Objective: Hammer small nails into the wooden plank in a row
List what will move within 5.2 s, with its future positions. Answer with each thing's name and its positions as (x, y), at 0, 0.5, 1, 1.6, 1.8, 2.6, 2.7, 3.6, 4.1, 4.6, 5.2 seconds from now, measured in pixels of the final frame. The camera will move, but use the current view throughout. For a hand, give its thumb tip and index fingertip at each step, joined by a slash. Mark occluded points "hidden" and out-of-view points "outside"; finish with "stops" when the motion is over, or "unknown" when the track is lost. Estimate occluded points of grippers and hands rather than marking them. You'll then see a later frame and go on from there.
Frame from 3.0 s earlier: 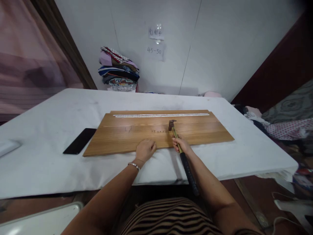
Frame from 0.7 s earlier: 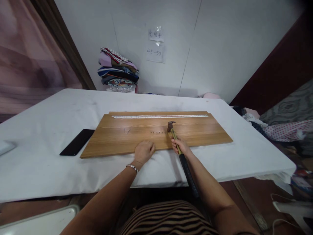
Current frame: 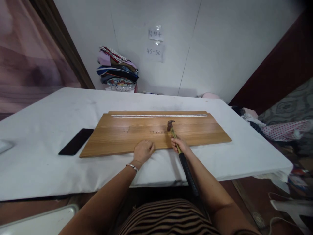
claw hammer with yellow and black handle: (181, 155) (181, 155) (181, 155) (181, 155) (180, 155) (180, 156) (179, 156) (181, 156) (181, 154) (180, 154) (170, 151)
right hand: (171, 139)/(172, 138) (171, 139)/(172, 138) (171, 139)/(172, 137) (170, 139)/(172, 137) (170, 138)/(172, 137) (170, 139)/(171, 137) (169, 140)/(170, 138) (170, 139)/(171, 138) (171, 139)/(172, 137) (170, 138)/(171, 137) (171, 129)/(166, 133)

